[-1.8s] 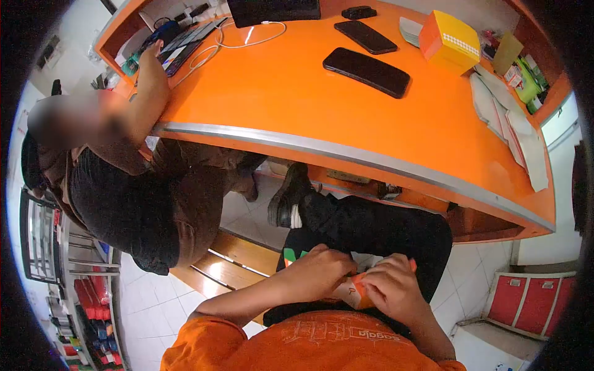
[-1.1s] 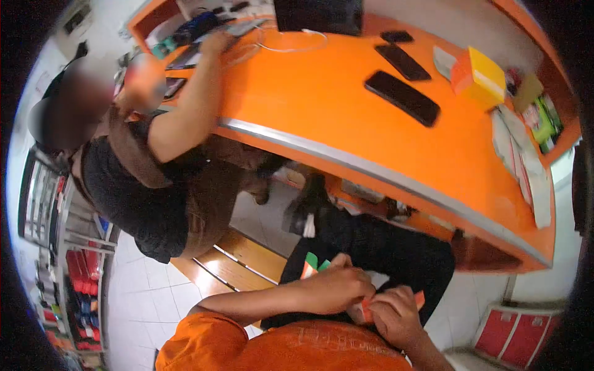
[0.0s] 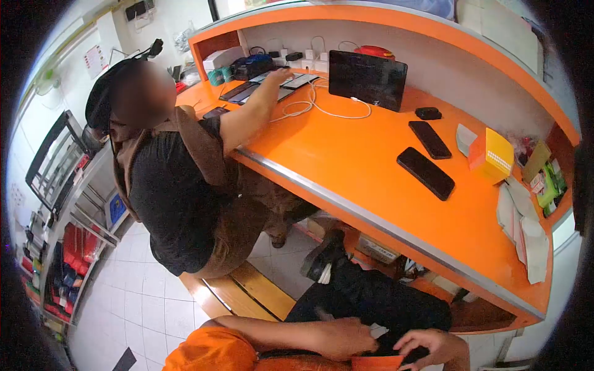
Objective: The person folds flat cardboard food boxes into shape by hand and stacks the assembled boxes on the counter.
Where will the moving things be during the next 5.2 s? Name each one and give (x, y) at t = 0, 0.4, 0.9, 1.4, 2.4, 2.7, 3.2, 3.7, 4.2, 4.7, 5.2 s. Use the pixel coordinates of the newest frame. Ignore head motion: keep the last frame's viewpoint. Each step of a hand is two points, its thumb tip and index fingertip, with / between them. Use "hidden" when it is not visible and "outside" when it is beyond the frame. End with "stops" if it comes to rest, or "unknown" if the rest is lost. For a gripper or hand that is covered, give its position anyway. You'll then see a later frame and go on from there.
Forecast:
printed cardboard food box: (376, 357) (402, 309) (366, 311) (373, 308) (383, 294) (386, 301) (395, 306) (393, 307) (391, 311) (401, 307) (375, 305)
left hand: (358, 360)/(374, 352) (383, 337)/(394, 318) (370, 302)/(364, 294) (376, 316)/(377, 305) (396, 334)/(397, 317) (367, 343)/(363, 338) (359, 331)/(385, 306) (365, 327)/(390, 307) (368, 326)/(375, 316) (372, 333)/(382, 328) outside
right hand: outside/(396, 346) (397, 333)/(413, 326) (366, 334)/(369, 329) (394, 314)/(397, 308) (390, 320)/(420, 307) (418, 335)/(437, 296) (405, 324)/(404, 312) (398, 321)/(404, 314) (391, 330)/(397, 326) (388, 329)/(394, 327) (398, 348)/(401, 353)

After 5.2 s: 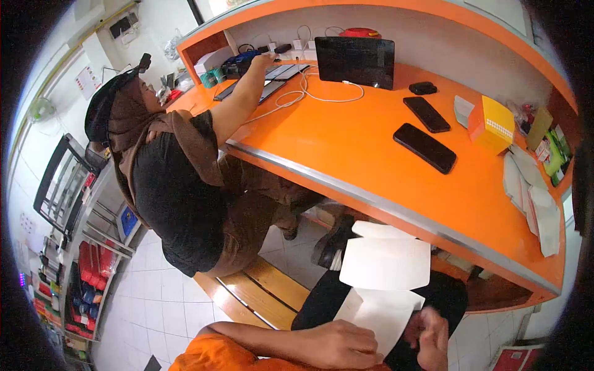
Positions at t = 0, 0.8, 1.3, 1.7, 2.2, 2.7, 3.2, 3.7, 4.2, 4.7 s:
printed cardboard food box: (382, 288) (323, 279) (340, 298) (344, 295) (355, 291) (473, 326) (567, 232) (505, 107) (495, 112) (506, 126)
printed cardboard food box: (546, 218) (546, 218) (546, 218) (546, 218) (546, 218) (546, 218) (546, 218) (546, 218) (546, 218) (554, 232)
stack of nested yellow-orange boxes: (491, 124) (491, 124) (491, 124) (491, 124) (491, 124) (491, 124) (495, 132) (501, 155) (492, 156) (487, 166)
left hand: (366, 368)/(372, 358) (367, 293)/(364, 287) (380, 323)/(384, 314) (375, 312)/(382, 307) (375, 312)/(385, 308) (389, 370)/(414, 351) (494, 139)/(491, 105) (497, 160)/(507, 150) (495, 161)/(494, 148) (506, 166)/(493, 149)
right hand: (410, 331)/(414, 336) (383, 301)/(388, 295) (400, 305)/(404, 298) (396, 310)/(403, 308) (393, 312)/(409, 302) (483, 321)/(498, 301) (555, 222)/(553, 217) (511, 129)/(517, 121) (499, 133)/(504, 134) (541, 218)/(542, 209)

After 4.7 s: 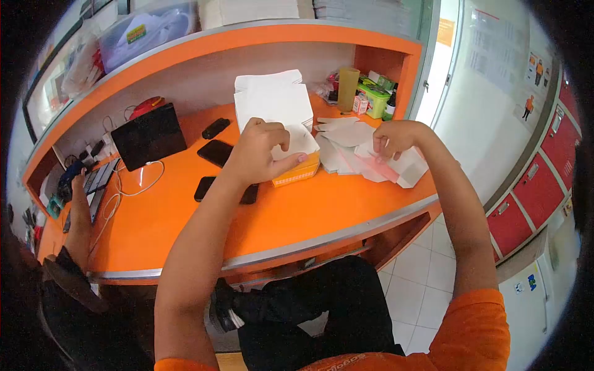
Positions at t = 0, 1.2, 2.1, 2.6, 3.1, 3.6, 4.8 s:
printed cardboard food box: (404, 163) (367, 349) (321, 338) (337, 346) (290, 321) (285, 331) (273, 321)
stack of nested yellow-orange boxes: (293, 165) (278, 130) stops
left hand: (301, 160)/(281, 154) (343, 337)/(344, 328) (311, 344)/(312, 338) (323, 351)/(332, 343) (297, 343)/(297, 315) (270, 313)/(272, 311) (265, 316)/(264, 317)
right hand: (382, 163)/(381, 153) (378, 318)/(368, 315) (319, 341)/(317, 334) (335, 346)/(327, 335) (303, 305)/(304, 296) (294, 310)/(296, 305) (284, 318)/(285, 308)

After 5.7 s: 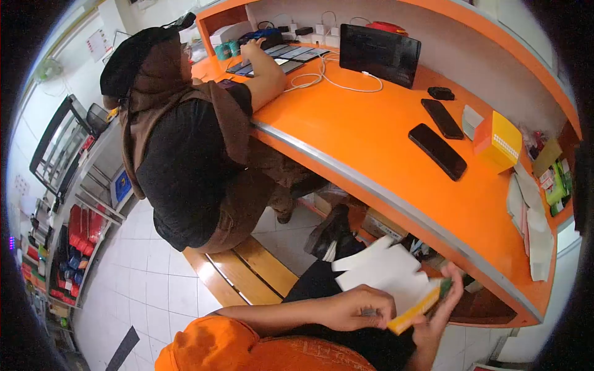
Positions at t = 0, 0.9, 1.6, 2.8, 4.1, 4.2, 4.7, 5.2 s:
printed cardboard food box: (390, 278) (396, 291) (364, 307) (294, 293) (363, 281) (362, 287) (363, 294) (498, 357)
left hand: (382, 327)/(381, 322) (382, 309)/(389, 301) (354, 335)/(361, 331) (323, 300)/(329, 281) (384, 303)/(390, 277) (384, 304)/(391, 278) (386, 317)/(395, 284) (417, 366)/(419, 347)
right hand: (419, 318)/(456, 270) (404, 310)/(407, 307) (372, 337)/(387, 317) (349, 292)/(351, 288) (404, 303)/(416, 300) (402, 302)/(414, 299) (400, 317)/(417, 308) (509, 333)/(517, 316)

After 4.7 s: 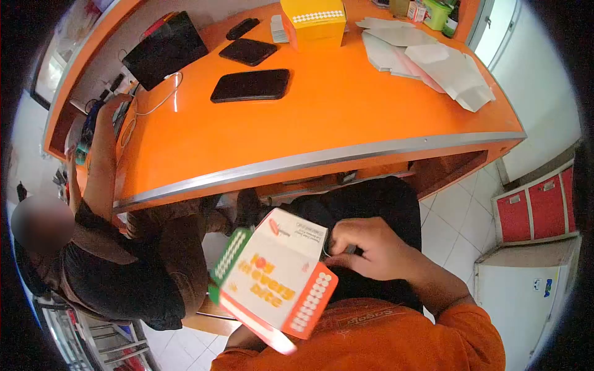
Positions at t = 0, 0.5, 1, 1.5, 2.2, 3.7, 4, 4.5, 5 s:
printed cardboard food box: (274, 274) (495, 231) (472, 40) outside outside hidden hidden hidden hidden
printed cardboard food box: (451, 75) (451, 75) (451, 75) (451, 75) (453, 84) (317, 257) (325, 260) (334, 273) (303, 246)
stack of nested yellow-orange boxes: (314, 22) (314, 22) (319, 21) (344, 46) (342, 41) (310, 20) stops
left hand: (318, 274)/(308, 234) (343, 340)/(331, 318) (317, 35)/outside (334, 71)/(338, 32) (339, 56)/(329, 27) (316, 270)/(314, 264) (323, 269)/(324, 264) (331, 283)/(336, 276) (312, 278)/(299, 244)
right hand: (328, 269)/(340, 247) (486, 199)/(482, 170) (454, 26)/(444, 21) (342, 18)/(347, 8) (433, 74)/(433, 58) (324, 276)/(325, 268) (336, 276)/(338, 271) (343, 282)/(340, 263) (328, 250)/(339, 229)

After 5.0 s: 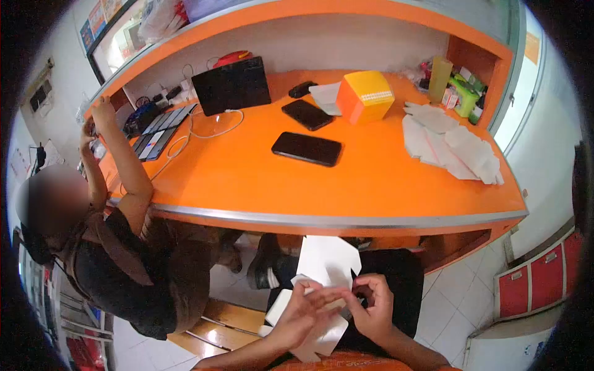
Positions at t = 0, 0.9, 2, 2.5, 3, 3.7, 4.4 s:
printed cardboard food box: (320, 292) (312, 285) (334, 291) (342, 294) (337, 290) (325, 285) (310, 292)
left hand: (327, 316)/(321, 288) (309, 284)/(307, 276) (305, 314)/(308, 285) (325, 305)/(328, 296) (323, 303)/(327, 293) (329, 307)/(333, 301) (330, 328)/(332, 319)
right hand: (343, 298)/(356, 282) (327, 284)/(325, 280) (342, 299)/(338, 288) (336, 308)/(339, 301) (337, 310)/(336, 299) (341, 307)/(338, 303) (342, 312)/(354, 294)

